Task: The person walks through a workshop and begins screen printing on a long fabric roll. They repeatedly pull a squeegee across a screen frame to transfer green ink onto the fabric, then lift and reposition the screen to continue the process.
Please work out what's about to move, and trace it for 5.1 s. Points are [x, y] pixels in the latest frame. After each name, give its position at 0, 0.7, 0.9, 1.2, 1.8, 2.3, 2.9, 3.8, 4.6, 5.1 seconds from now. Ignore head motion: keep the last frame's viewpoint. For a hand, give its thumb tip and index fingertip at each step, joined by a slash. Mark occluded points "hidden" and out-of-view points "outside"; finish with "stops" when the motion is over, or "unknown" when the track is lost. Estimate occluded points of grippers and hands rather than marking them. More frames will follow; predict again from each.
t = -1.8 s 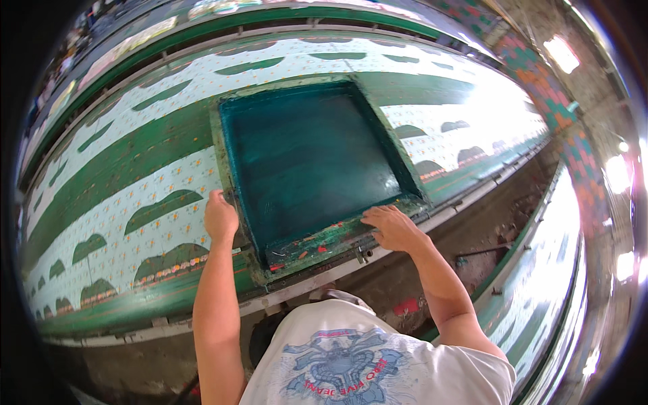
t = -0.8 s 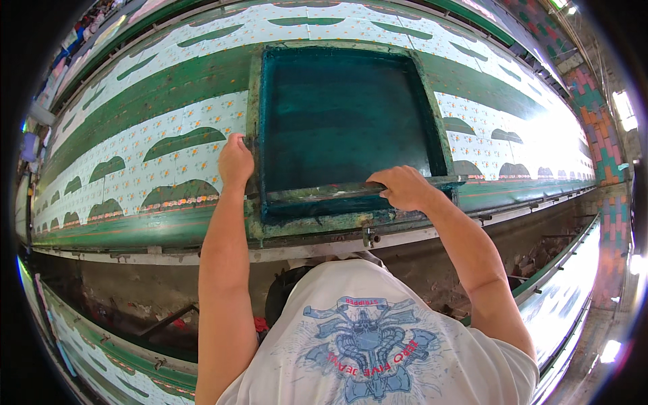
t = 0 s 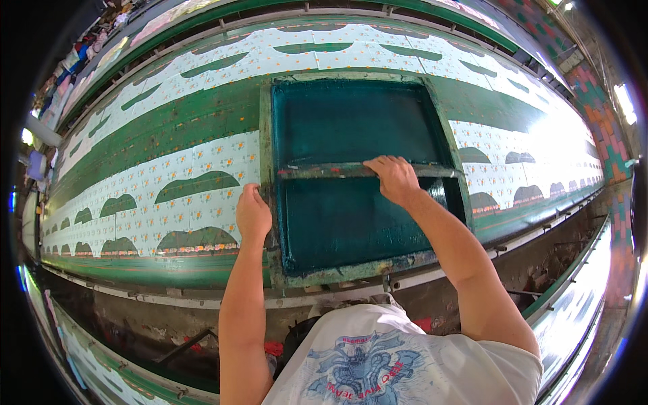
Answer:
long paint-stained squeegee: [370, 170] [359, 134] [353, 102] [348, 90] [357, 132] [373, 228] [382, 232] [351, 97] [380, 163] [381, 233]
right hand: [383, 177]/[368, 163] [372, 135]/[357, 127] [364, 102]/[349, 95] [355, 93]/[343, 85] [367, 132]/[355, 126] [392, 233]/[377, 224] [399, 238]/[387, 228] [362, 99]/[354, 90] [391, 172]/[389, 166] [396, 244]/[389, 233]

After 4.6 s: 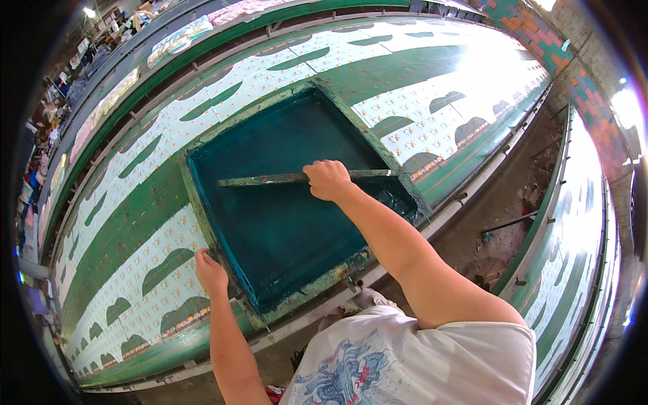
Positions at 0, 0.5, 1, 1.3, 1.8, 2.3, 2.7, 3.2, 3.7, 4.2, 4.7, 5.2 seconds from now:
green screen printing frame: [296, 192] [296, 192] [296, 192] [296, 192] [293, 190] [303, 182] [337, 155] [409, 109] [432, 107] [438, 107] [441, 106] [443, 111]
long paint-stained squeegee: [307, 177] [336, 239] [338, 259] [340, 260] [340, 260] [344, 258] [388, 209] [465, 149] [482, 149] stops
left hand: [204, 253]/[205, 249] [206, 245]/[206, 243] [199, 249]/[198, 245] [197, 260]/[196, 262] [197, 261]/[199, 266] [186, 256]/[199, 272] [205, 218]/[208, 232] [339, 133]/[343, 144] [395, 127]/[395, 138] [405, 126]/[411, 142] [414, 122]/[418, 141] [409, 125]/[414, 148]
right hand: [315, 182]/[311, 178] [348, 244]/[337, 237] [358, 261]/[349, 245] [416, 181]/[413, 181] [417, 188]/[411, 195] [423, 178]/[411, 186] [448, 136]/[440, 149] [487, 110]/[479, 117] [498, 113]/[492, 119] [502, 114]/[496, 120] [503, 116]/[498, 119] [499, 147]/[494, 138]

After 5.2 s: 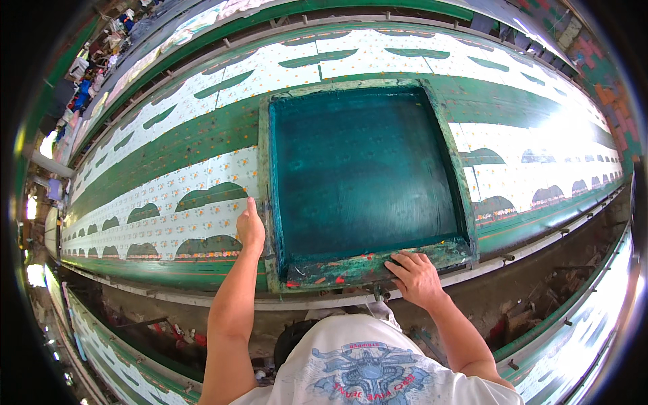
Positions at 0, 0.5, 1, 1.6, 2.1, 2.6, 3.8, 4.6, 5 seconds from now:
long paint-stained squeegee: [377, 266] [378, 247] [371, 253] [355, 137] [355, 139] [349, 110] [375, 259] [385, 263] [382, 262]
left hand: [248, 197]/[254, 222] [255, 192]/[266, 216] [254, 193]/[268, 211] [247, 202]/[258, 214] [248, 204]/[257, 220] [250, 207]/[256, 222] [254, 192]/[260, 205] [243, 203]/[242, 207] [240, 209]/[238, 215]
right hand: [397, 279]/[389, 264] [397, 254]/[382, 242] [388, 259]/[370, 242] [362, 141]/[349, 134] [364, 141]/[351, 135] [360, 113]/[349, 111] [378, 269]/[371, 250] [457, 218]/[461, 199] [462, 187]/[460, 173]

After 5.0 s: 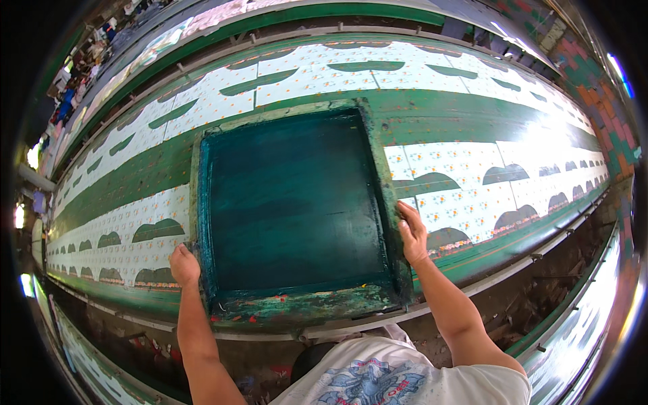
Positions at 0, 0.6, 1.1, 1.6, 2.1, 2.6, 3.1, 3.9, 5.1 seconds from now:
green screen printing frame: [294, 208] [300, 207] [320, 203] [446, 172] [485, 178] [490, 178] [494, 179] stops
long paint-stained squeegee: [304, 303] [308, 308] [330, 301] [476, 251] [512, 243] [516, 245] [516, 244] [515, 233] [494, 154]
left hand: [182, 244]/[182, 248] [180, 244]/[180, 245] [170, 222]/[180, 233] [290, 184]/[299, 192] [410, 189]/[401, 199] [434, 198]/[422, 205] [442, 198]/[435, 208] [451, 197]/[449, 184] [455, 200]/[451, 189]
right hand: [400, 221]/[400, 204] [417, 214]/[406, 205] [439, 189]/[428, 180] [524, 170]/[513, 161] [545, 178]/[536, 172] [550, 181]/[542, 176] [545, 190]/[543, 180] [525, 235]/[519, 229] [499, 159]/[491, 151]

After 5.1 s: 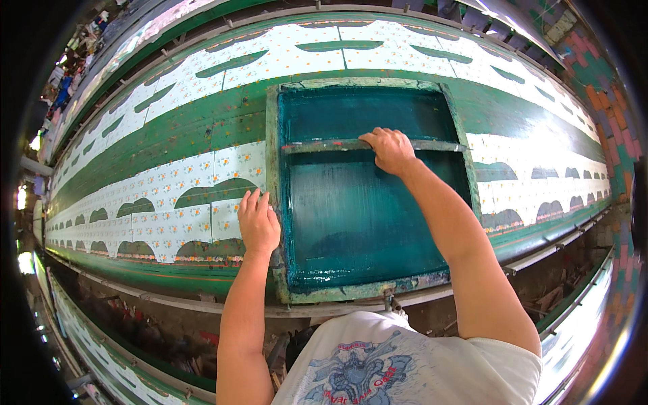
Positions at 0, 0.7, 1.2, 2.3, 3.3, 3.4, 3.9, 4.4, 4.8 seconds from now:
green screen printing frame: [370, 185] [370, 185] [370, 185] [370, 185] [378, 181] [379, 180] [376, 181] [387, 184] [443, 167]
long paint-stained squeegee: [373, 145] [364, 109] [362, 94] [384, 252] [391, 274] [391, 274] [392, 278] [397, 276] [472, 258]
left hand: [269, 207]/[266, 193] [265, 211]/[261, 198] [265, 213]/[262, 200] [265, 197]/[265, 189] [241, 207]/[239, 214] [240, 208]/[238, 216] [238, 212]/[235, 218] [231, 200]/[234, 211] [273, 169]/[273, 179]
right hand: [378, 152]/[364, 140] [372, 115]/[359, 107] [370, 99]/[362, 95] [386, 258]/[379, 248] [475, 217]/[475, 198] [476, 211]/[473, 193] [492, 201]/[481, 191] [499, 193]/[483, 182] [540, 172]/[526, 161]

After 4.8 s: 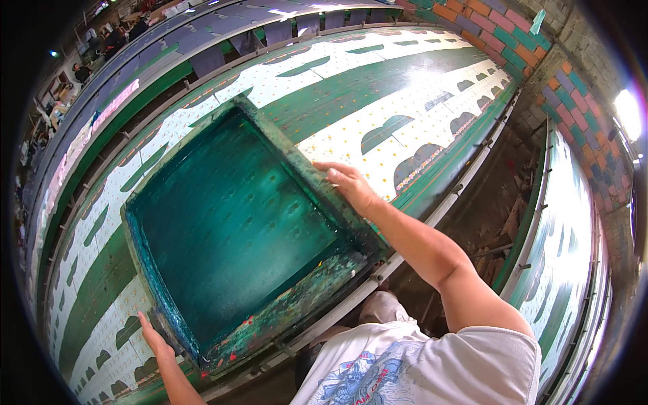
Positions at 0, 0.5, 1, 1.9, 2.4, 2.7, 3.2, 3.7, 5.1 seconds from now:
green screen printing frame: [241, 233] [343, 169] [373, 148] [380, 151] stops
long paint-stained squeegee: [289, 312] [406, 214] [433, 188] [436, 190] [431, 186] [427, 182] [432, 189] [385, 140] [338, 96]
left hand: [137, 311]/[150, 310] [226, 242]/[235, 243] [297, 207]/[299, 212] [330, 197]/[322, 204] [541, 157]/[543, 147] [480, 170]/[480, 166] [327, 193]/[311, 185] [328, 199]/[315, 186] [332, 204]/[317, 196]
right hand: [326, 170]/[314, 166] [416, 122]/[404, 122] [441, 113]/[429, 114] [452, 173]/[442, 165] [449, 178]/[439, 175] [438, 175]/[427, 175] [441, 183]/[426, 180] [395, 138]/[383, 135] [346, 94]/[336, 94]

